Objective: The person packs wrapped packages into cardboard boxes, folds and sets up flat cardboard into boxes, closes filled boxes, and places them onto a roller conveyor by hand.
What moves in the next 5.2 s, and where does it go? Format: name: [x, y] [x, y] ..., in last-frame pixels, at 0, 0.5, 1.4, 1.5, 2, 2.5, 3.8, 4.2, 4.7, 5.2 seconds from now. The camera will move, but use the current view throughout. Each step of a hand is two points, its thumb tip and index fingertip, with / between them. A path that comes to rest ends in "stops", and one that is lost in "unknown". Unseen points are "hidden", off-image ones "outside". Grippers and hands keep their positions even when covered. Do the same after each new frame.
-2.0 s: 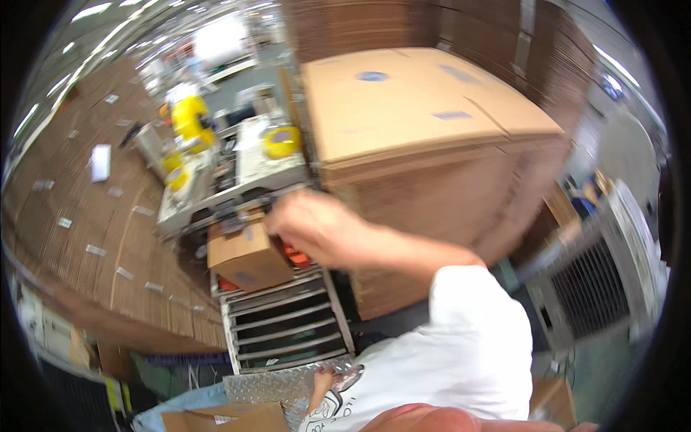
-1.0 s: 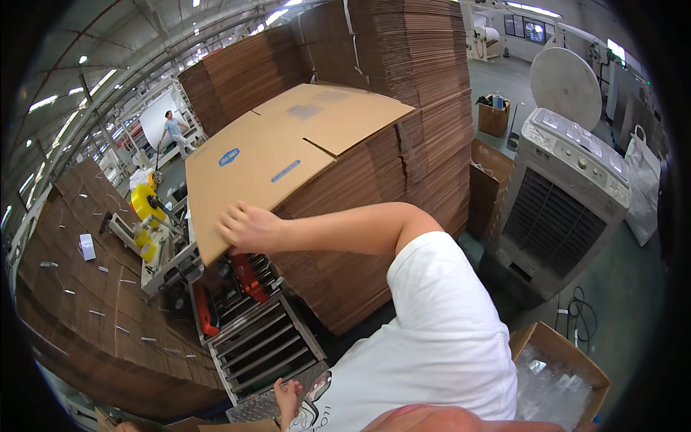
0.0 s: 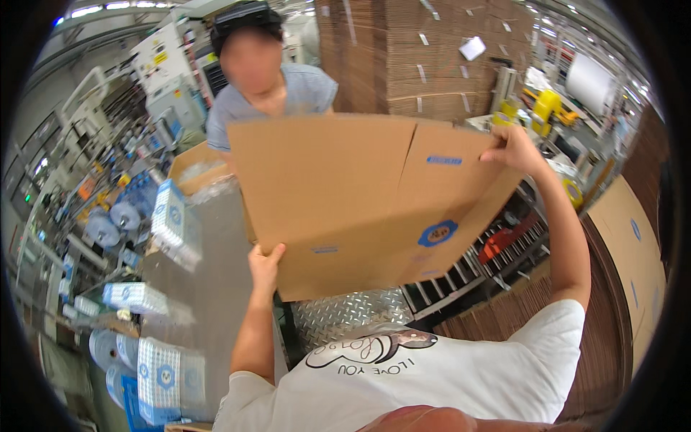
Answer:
brown cardboard box: [362, 205] [361, 269] [353, 251] [358, 253] [350, 253] [335, 275] [345, 275] [331, 281] [330, 292] [337, 291]
left hand: [285, 244]/[280, 237] [278, 267]/[251, 266] [352, 267]/[344, 249] [333, 239]/[335, 238] [332, 259]/[320, 242] [272, 284]/[264, 277] [298, 300]/[286, 285] [298, 332]/[295, 330] [281, 341]/[280, 345] [285, 347]/[284, 345]
right hand: [482, 164]/[490, 149] [408, 233]/[421, 236] [390, 287]/[391, 272] [389, 279]/[387, 263] [395, 262]/[388, 238] [417, 239]/[415, 241] [411, 265]/[405, 254] [407, 290]/[402, 286] [392, 305]/[395, 306] [398, 302]/[402, 299]

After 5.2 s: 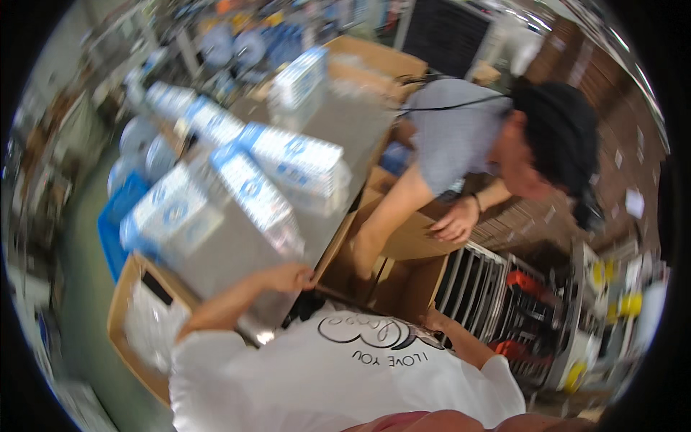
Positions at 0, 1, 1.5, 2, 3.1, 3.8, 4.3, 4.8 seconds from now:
blue and white tissue pack: [254, 194] [292, 213] [387, 316] [330, 286] hidden hidden hidden hidden
blue and white tissue pack: [294, 160] [315, 155] [380, 278] [353, 276] hidden hidden hidden hidden
blue and white tissue pack: hidden hidden hidden [176, 115] [252, 211] [274, 231] [382, 296] [372, 305]
blue and white tissue pack: hidden hidden hidden [147, 106] [209, 134] [253, 167] [397, 248] [383, 270]
left hand: [310, 281]/[309, 277] [301, 247]/[304, 201] [368, 319]/[386, 301] [284, 249]/[281, 236] [274, 225]/[281, 190] [273, 242]/[265, 204] [375, 308]/[392, 290] [307, 289]/[299, 265]
right hand: [415, 318]/[419, 318] [330, 174]/[330, 124] [390, 302]/[398, 277] [290, 250]/[281, 241] [224, 139]/[221, 115] [296, 180]/[269, 136] [406, 272]/[402, 245] [364, 259]/[361, 252]

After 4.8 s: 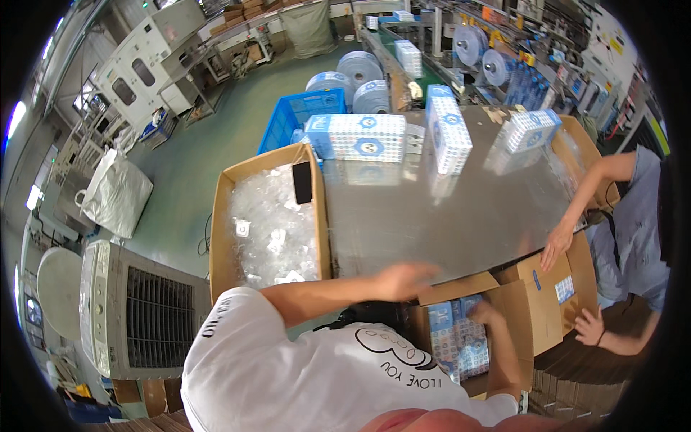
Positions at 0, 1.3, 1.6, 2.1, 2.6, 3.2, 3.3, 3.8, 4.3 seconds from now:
blue and white tissue pack: [448, 130] [448, 130] [448, 130] [448, 130] [448, 187] [416, 240] [409, 237] [415, 238] [467, 345]
blue and white tissue pack: [408, 56] [408, 56] [408, 56] [408, 56] [408, 56] [426, 92] [427, 99] [448, 165] [545, 272]
clear plastic hook: hidden [344, 228] [461, 281] [481, 296] hidden hidden hidden hidden hidden
clear plastic hook: hidden [371, 231] [490, 306] [485, 334] hidden hidden hidden hidden hidden
left hand: [425, 290]/[437, 268] [347, 213]/[351, 201] [472, 260]/[478, 249] [482, 285]/[480, 283] [297, 258]/[295, 246] [399, 240]/[425, 208] [393, 237]/[418, 205] [399, 231]/[425, 207] [464, 344]/[494, 350]
right hand: [467, 312]/[470, 304] [387, 235]/[388, 224] [494, 315]/[500, 305] [486, 340]/[501, 327] [443, 196]/[464, 168] [437, 129]/[446, 111] [442, 146]/[453, 129] [461, 186]/[478, 153] [535, 342]/[576, 296]

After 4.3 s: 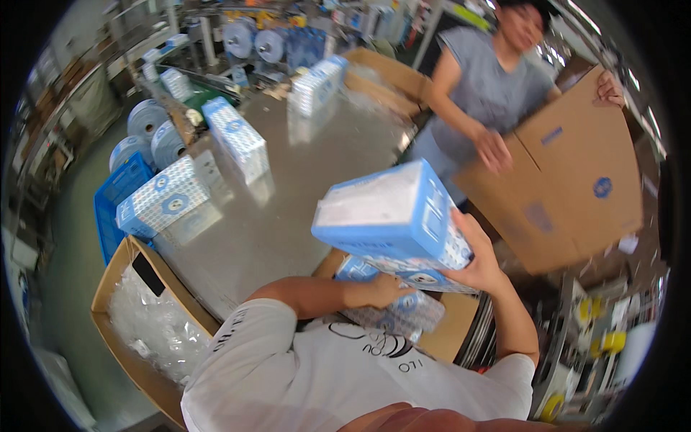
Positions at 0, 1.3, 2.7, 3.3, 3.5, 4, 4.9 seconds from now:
brown cardboard box: [405, 308] [439, 315] [533, 338] [534, 357] [534, 357] [534, 357] hidden
blue and white tissue pack: [399, 227] [448, 300] hidden hidden hidden hidden hidden
left hand: [384, 301]/[414, 286] [418, 322]/[424, 296] [492, 322]/[491, 304] [369, 332]/[362, 328] [365, 328]/[362, 323] [368, 325]/[365, 320] [490, 279]/[493, 270]
right hand: [441, 269]/[451, 213] [429, 337]/[456, 317] [509, 333]/[522, 328] [525, 412]/[536, 405] outside outside [555, 377]/[579, 357]

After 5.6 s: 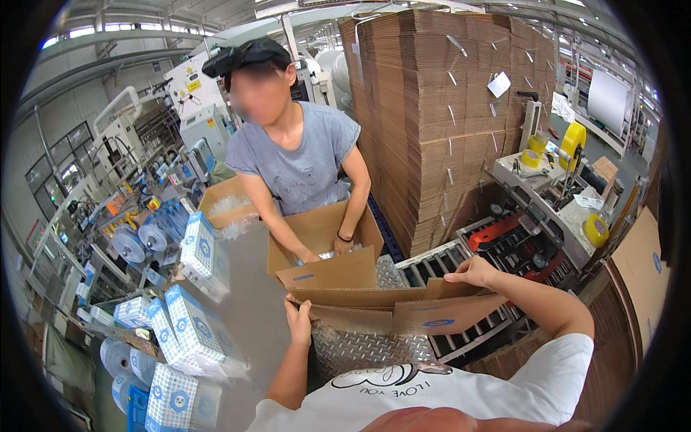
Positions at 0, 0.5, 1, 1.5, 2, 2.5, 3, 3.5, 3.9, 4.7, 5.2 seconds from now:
brown cardboard box: [394, 308] [411, 296] [384, 295] [363, 307] [401, 295] [376, 310] [360, 327] [330, 332] stops
blue and white tissue pack: hidden hidden hidden hidden hidden [158, 324] [158, 324] [152, 318] [163, 316] [243, 370] [393, 342]
blue and white tissue pack: hidden hidden hidden hidden [208, 326] [208, 326] [208, 326] [208, 326] [216, 319] [231, 308] [327, 317]
left hand: [306, 300]/[293, 290] [403, 333]/[398, 317] [386, 311]/[373, 310] [307, 301]/[299, 290] [296, 336]/[311, 334] [323, 325]/[307, 306] [333, 353]/[326, 370] [186, 332]/[174, 326] [194, 330]/[176, 320] [254, 374]/[241, 349] [375, 363]/[371, 338]
right hand: [448, 281]/[461, 281] [428, 311]/[440, 298] [410, 294]/[404, 268] [416, 289]/[421, 273] [465, 260]/[454, 263] [431, 297]/[424, 274] [413, 323]/[415, 307] [305, 338]/[307, 333] [231, 323]/[200, 306] [244, 301]/[215, 286] [352, 314]/[322, 286]

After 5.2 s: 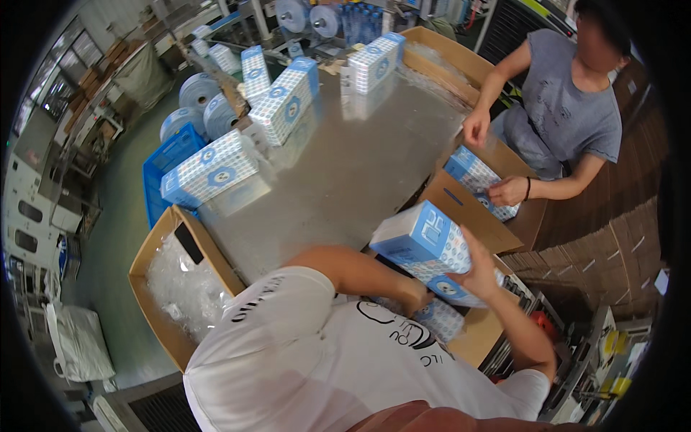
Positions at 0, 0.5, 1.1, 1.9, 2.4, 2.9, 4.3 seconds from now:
blue and white tissue pack: [432, 315] [382, 294] hidden hidden hidden hidden hidden
blue and white tissue pack: [434, 254] [413, 277] [396, 274] hidden hidden hidden hidden
blue and white tissue pack: [256, 73] [256, 73] [274, 109] [300, 229] [428, 304] [409, 312] hidden
blue and white tissue pack: [286, 99] [286, 99] [286, 99] [342, 174] [448, 213] [430, 268] [430, 284]
left hand: [405, 315]/[426, 292] [355, 166]/[361, 155] [303, 132]/[288, 117] [322, 244]/[344, 211] [420, 319]/[458, 286] [393, 328]/[411, 304] [308, 242]/[316, 236]
right hand: [450, 274]/[462, 230] [420, 298]/[436, 280] [391, 252]/[387, 255] [348, 178]/[358, 136] [479, 248]/[501, 176] [427, 280]/[423, 253] [327, 276]/[329, 249]

